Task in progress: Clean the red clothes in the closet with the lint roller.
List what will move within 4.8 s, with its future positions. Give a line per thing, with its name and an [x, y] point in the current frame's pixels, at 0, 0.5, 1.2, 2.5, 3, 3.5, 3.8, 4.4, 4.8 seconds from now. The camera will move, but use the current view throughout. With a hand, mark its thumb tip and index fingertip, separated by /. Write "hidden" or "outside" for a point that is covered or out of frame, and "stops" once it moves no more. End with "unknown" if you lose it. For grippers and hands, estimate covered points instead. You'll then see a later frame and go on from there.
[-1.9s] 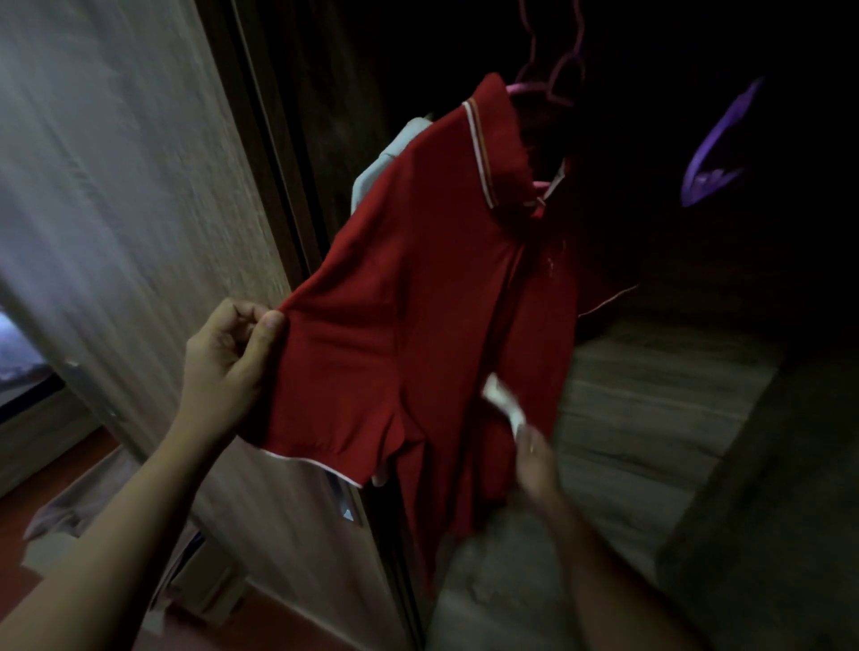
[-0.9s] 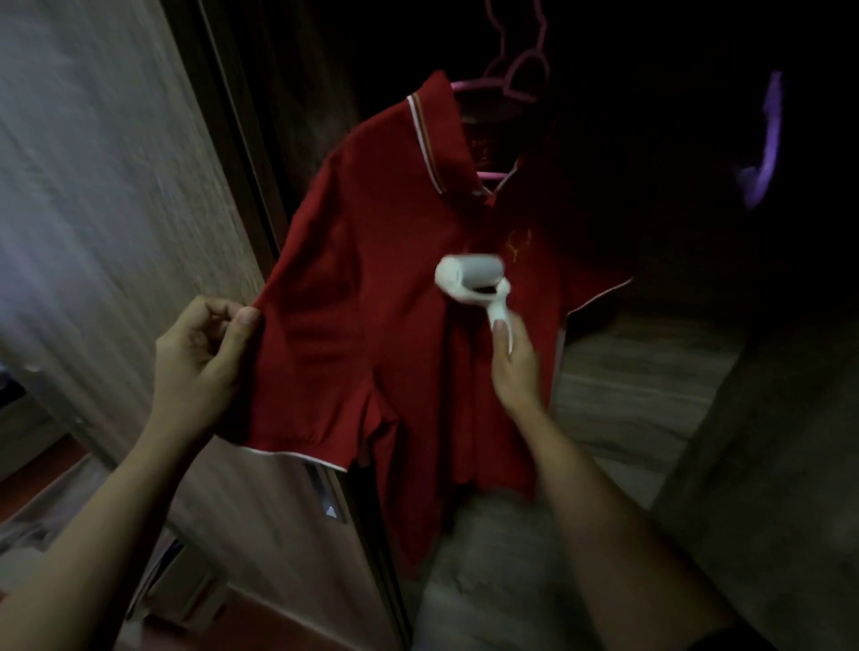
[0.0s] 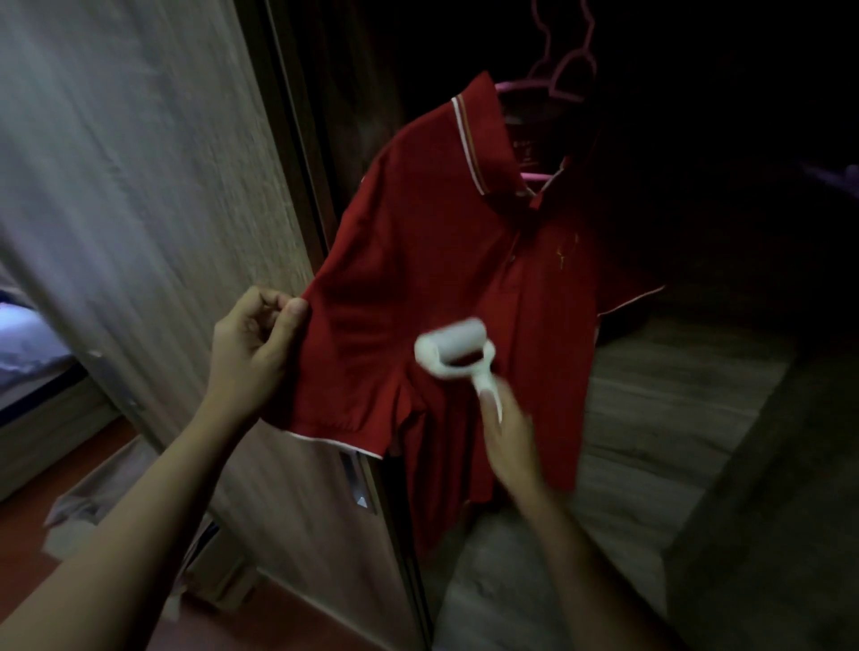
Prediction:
white lint roller: [460, 356] [467, 322] [480, 215] [489, 246] [540, 304] [493, 449] [601, 410] outside hidden
red polo shirt: [463, 302] [470, 302] [464, 314] [462, 312] [462, 308] [465, 303] [516, 310] [569, 238] [569, 238]
left hand: [299, 299]/[296, 317] [302, 300]/[298, 319] [304, 303]/[296, 321] [301, 301]/[294, 317] [301, 303]/[296, 318] [360, 372]/[346, 385] [494, 467]/[464, 469] outside unknown
right hand: [484, 391]/[478, 380] [487, 348]/[470, 352] [513, 251]/[490, 264] [511, 308]/[513, 286] [560, 338]/[562, 327] [525, 464]/[518, 455] [624, 442]/[615, 427] outside unknown

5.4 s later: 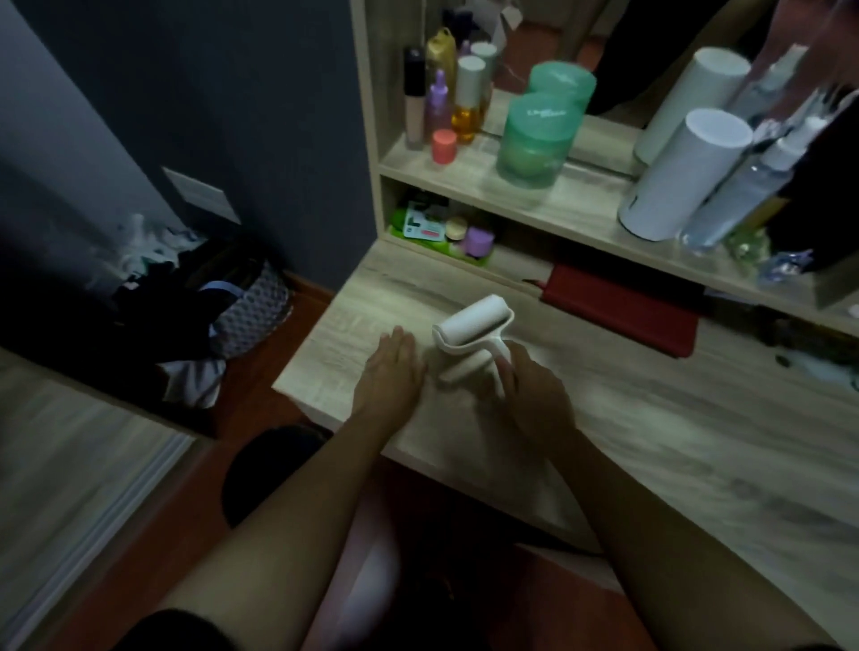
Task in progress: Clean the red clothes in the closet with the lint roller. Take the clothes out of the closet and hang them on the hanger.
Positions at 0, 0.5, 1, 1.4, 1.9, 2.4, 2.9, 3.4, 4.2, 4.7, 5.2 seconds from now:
white lint roller: [478, 332] [491, 325] [415, 384] hidden hidden hidden hidden hidden hidden hidden hidden
left hand: [415, 357]/[402, 328] [431, 360]/[412, 331] outside unknown
right hand: [500, 356]/[505, 338] [504, 353]/[518, 353] [14, 40]/[60, 3] unknown

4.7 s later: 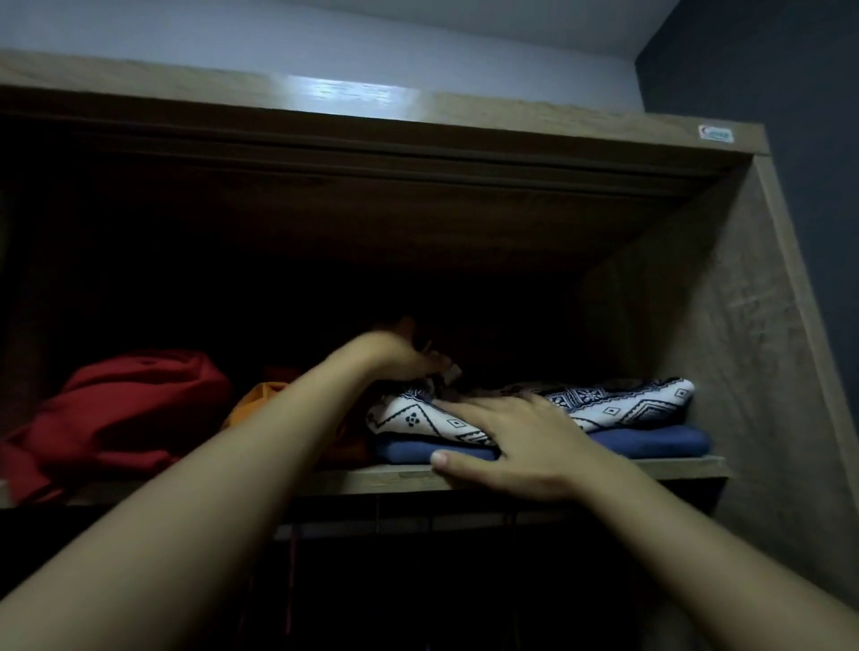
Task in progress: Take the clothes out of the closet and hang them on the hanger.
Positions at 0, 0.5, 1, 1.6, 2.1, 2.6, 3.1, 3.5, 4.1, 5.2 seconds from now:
orange T-shirt: [268, 407] [268, 407] [268, 407] [268, 407] [303, 425] [322, 319] [290, 252] [186, 277] hidden hidden
left hand: [445, 365]/[416, 333] [442, 384]/[419, 380] [422, 353]/[423, 368] [447, 336]/[430, 354] [335, 446]/[349, 391] [315, 300]/[338, 250] [265, 218]/[270, 181] [164, 164]/[178, 82] outside unknown
right hand: [435, 459]/[430, 388] [448, 469]/[441, 381] [441, 475]/[441, 372] [446, 472]/[435, 373] [360, 446]/[387, 361] [374, 480]/[389, 373] [362, 427]/[382, 366] [352, 442]/[364, 340] outside/[63, 641] unknown

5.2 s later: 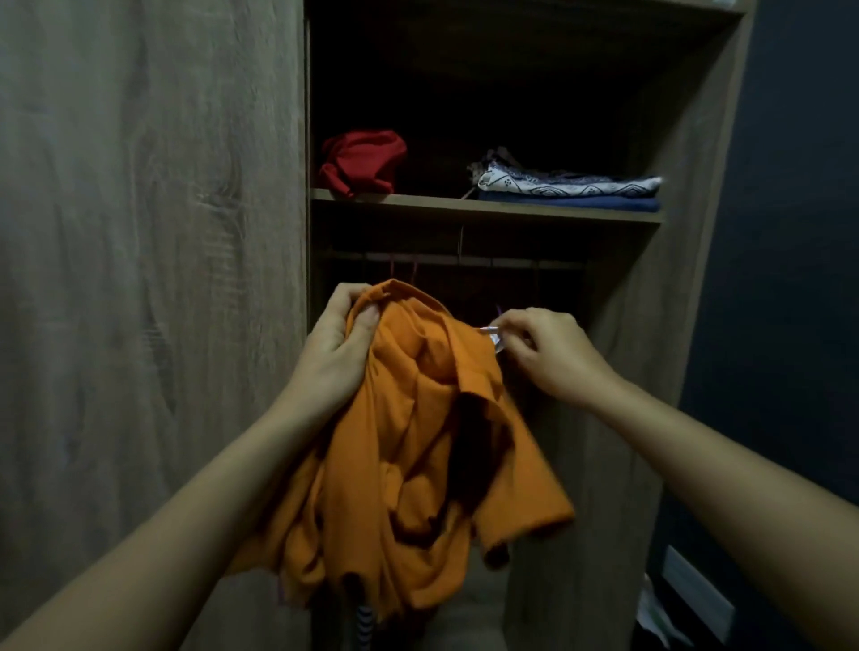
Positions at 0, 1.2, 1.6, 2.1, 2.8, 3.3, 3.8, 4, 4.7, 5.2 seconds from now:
orange T-shirt: [403, 450] [432, 457] [500, 487] [497, 488] [493, 490] [431, 535] [484, 462] [498, 446] [433, 531] [412, 583]
left hand: [376, 301]/[389, 295] [357, 312]/[341, 314] [467, 474]/[446, 408] unknown
right hand: [498, 327]/[484, 332] [485, 375]/[464, 371] [497, 325]/[478, 325] unknown

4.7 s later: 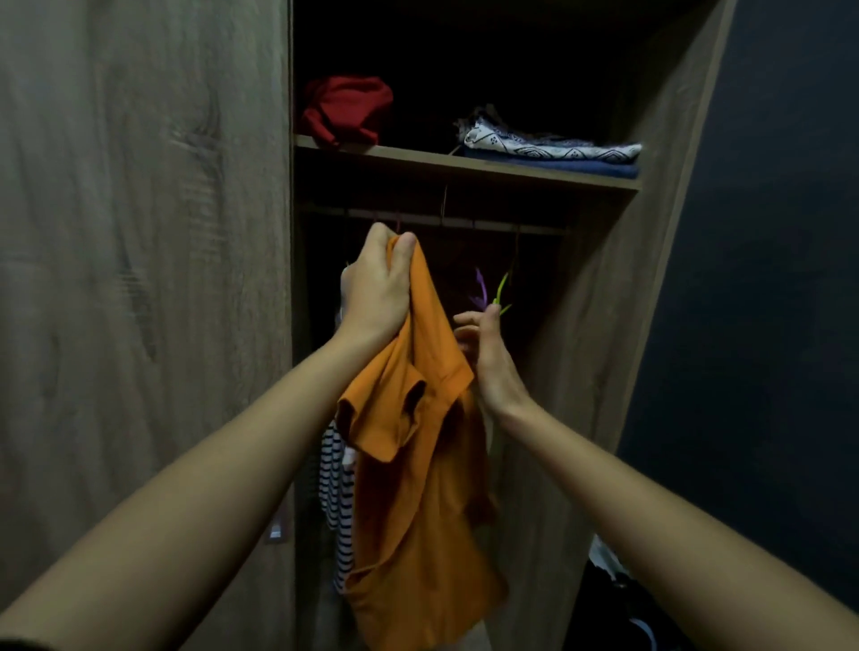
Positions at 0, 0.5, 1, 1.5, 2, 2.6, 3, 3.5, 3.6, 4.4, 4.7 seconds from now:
orange T-shirt: [416, 456] [396, 502] [446, 493] [459, 461] [496, 447] [594, 422] [590, 407] [580, 431] [570, 440] [485, 477] [523, 488]
purple plastic hanger: [481, 289] [481, 289] [481, 289] [481, 289] [481, 289] [481, 289] [495, 258] [465, 290] [441, 300] [444, 352] [430, 349]
left hand: [407, 233]/[404, 256] [377, 286]/[378, 292] [462, 405]/[426, 377] [415, 372]/[432, 361] [460, 294]/[459, 306] [497, 259]/[471, 269] [488, 265]/[476, 262] [423, 315]/[421, 335] [386, 330]/[389, 350] [376, 381]/[371, 401] [390, 410]/[379, 387]
right hand: [479, 303]/[441, 321] [445, 308]/[450, 303] [410, 307]/[416, 291] [543, 327]/[541, 321] [602, 309]/[589, 313] [612, 304]/[605, 284] [608, 306]/[603, 285] [593, 326]/[579, 309] [574, 333]/[561, 317] [485, 343]/[465, 320] [452, 320]/[470, 326]

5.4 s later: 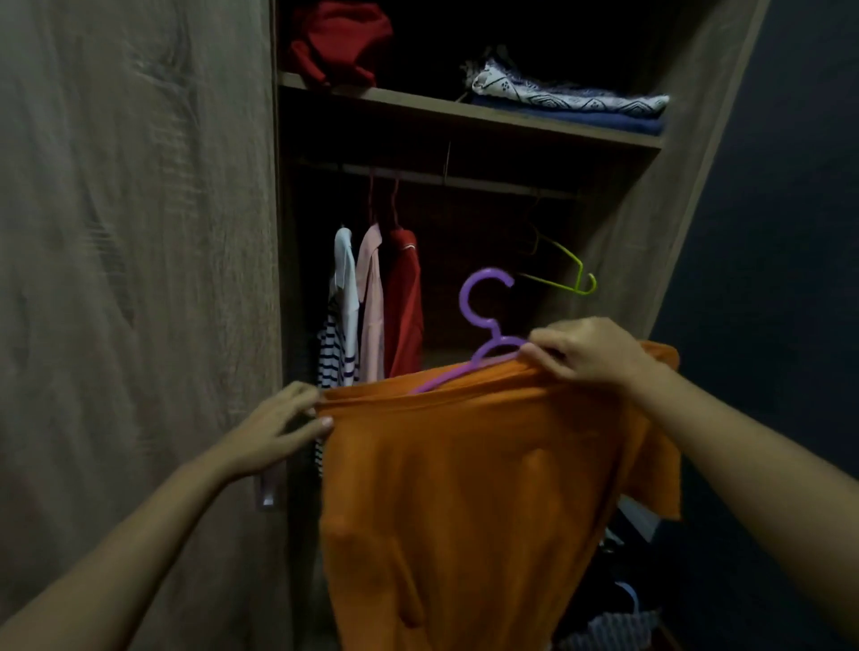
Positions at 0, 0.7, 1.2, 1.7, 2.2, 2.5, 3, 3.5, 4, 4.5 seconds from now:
orange T-shirt: [476, 503] [373, 477] [413, 464] [423, 449] [445, 408] [458, 405] [495, 345] [467, 322] [487, 270] [487, 270]
purple plastic hanger: [490, 356] [380, 317] [440, 306] [470, 297] [486, 282] [499, 272] [488, 222] [476, 214] hidden hidden
crumpled red garment: [340, 44] [340, 44] [340, 44] [340, 44] [340, 44] [340, 44] [340, 44] [340, 44] [340, 44] [385, 59]
left hand: [339, 419]/[339, 415] [296, 331]/[296, 287] [310, 334]/[312, 278] [295, 297]/[317, 320] [431, 301]/[420, 312] [491, 291]/[468, 299] [433, 262]/[417, 233] [435, 262]/[418, 225] [448, 80]/[434, 82] [393, 67]/[390, 27]
right hand: [528, 340]/[532, 353] [543, 341]/[526, 358] [525, 328]/[509, 344] [545, 314]/[537, 333] [480, 286]/[478, 288] [475, 271]/[473, 286] [474, 245]/[480, 224] [468, 231]/[463, 229] [482, 157]/[484, 133] [480, 107]/[478, 70]

